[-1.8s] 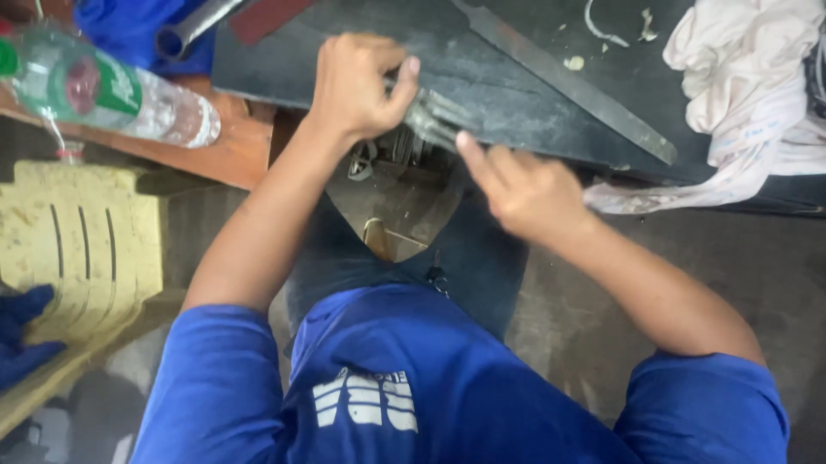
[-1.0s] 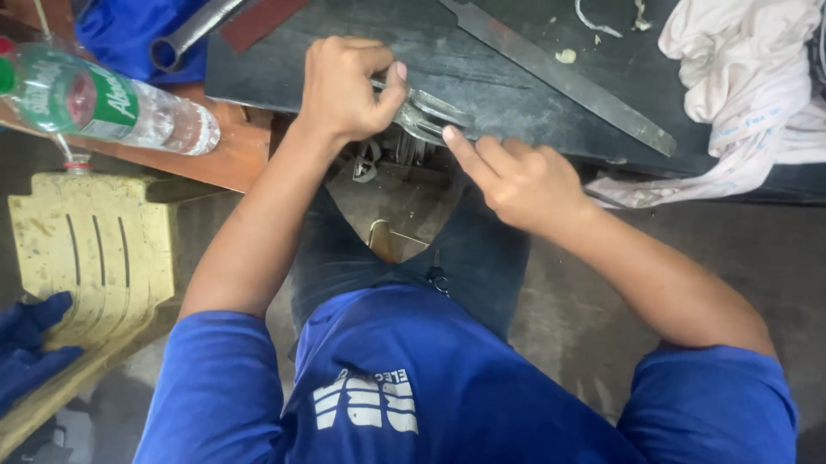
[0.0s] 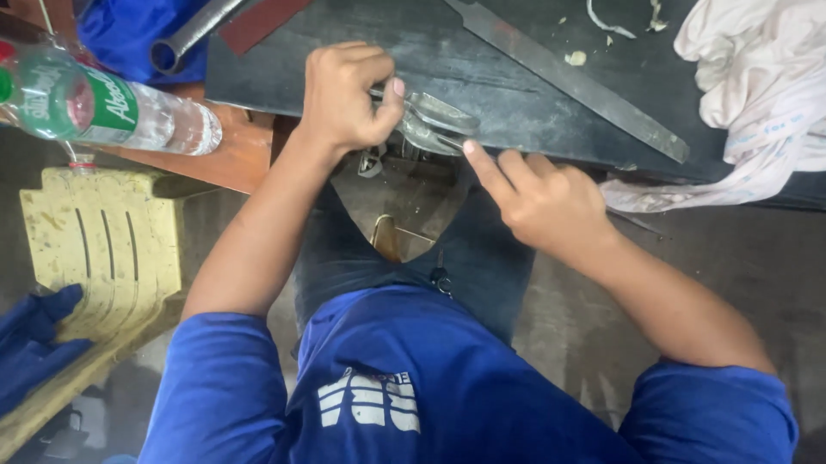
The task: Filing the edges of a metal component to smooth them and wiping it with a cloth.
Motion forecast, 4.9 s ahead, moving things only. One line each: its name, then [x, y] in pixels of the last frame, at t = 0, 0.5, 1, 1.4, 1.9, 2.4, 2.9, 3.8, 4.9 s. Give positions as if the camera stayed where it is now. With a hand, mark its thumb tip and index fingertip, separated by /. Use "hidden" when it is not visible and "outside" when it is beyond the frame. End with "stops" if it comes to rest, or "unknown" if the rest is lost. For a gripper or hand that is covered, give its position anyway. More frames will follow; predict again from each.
small flat hand file: [461, 142] [457, 138] [461, 137] [464, 137] [443, 136] [474, 145] [457, 138] [479, 146] [531, 143]
left hand: [399, 85]/[368, 99] [403, 70]/[371, 97] [411, 80]/[385, 101] [404, 73]/[384, 100] [406, 71]/[387, 99] [405, 71]/[387, 99] [416, 69]/[390, 94] [393, 69]/[395, 79] [440, 57]/outside
right hand: [517, 172]/[470, 144] [514, 170]/[470, 137] [491, 167]/[442, 128] [529, 167]/[478, 137] [497, 178]/[454, 129] [534, 185]/[486, 141] [505, 166]/[468, 130] [509, 164]/[492, 136] [544, 163]/[544, 135]

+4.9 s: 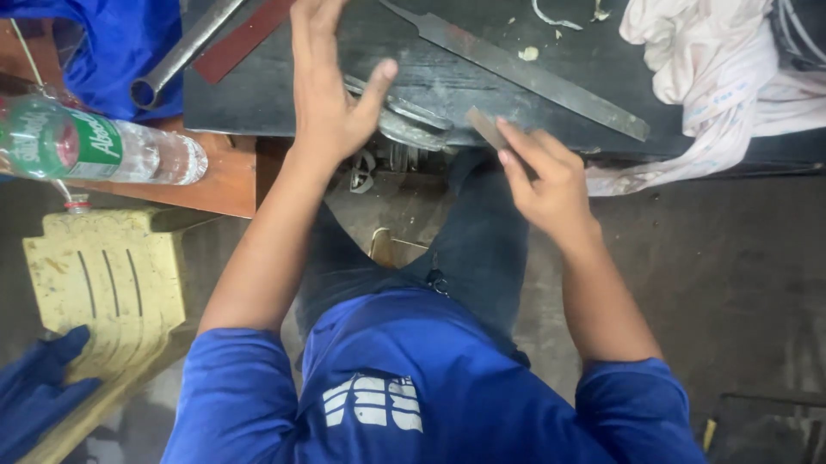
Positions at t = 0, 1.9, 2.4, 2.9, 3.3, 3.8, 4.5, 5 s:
grooved silver metal component: [401, 119] hidden hidden [417, 109] [413, 114] [413, 118] [410, 121] [418, 113]
small flat hand file: [492, 133] hidden hidden [492, 167] [459, 152] [441, 148] [434, 146] [452, 157]

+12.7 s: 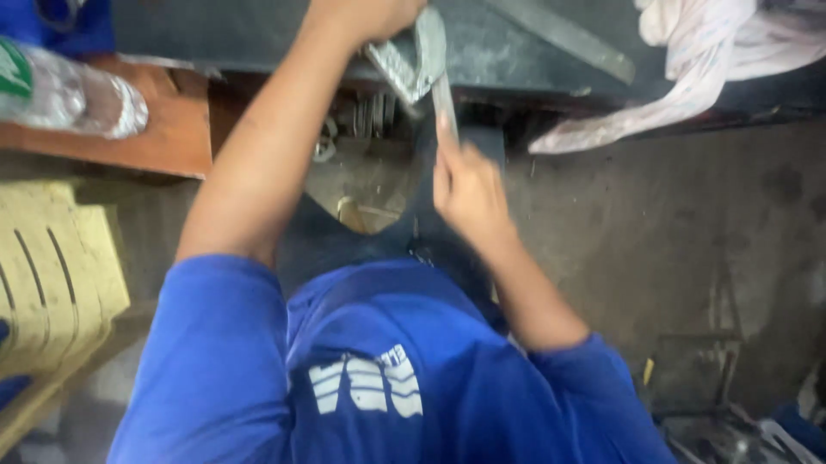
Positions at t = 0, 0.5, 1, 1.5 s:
small flat hand file: [445, 116] [435, 130] [436, 132] [438, 123]
right hand: [442, 158]/[439, 118] [422, 171]/[429, 120] [436, 105]/[437, 87] [430, 118]/[441, 75]

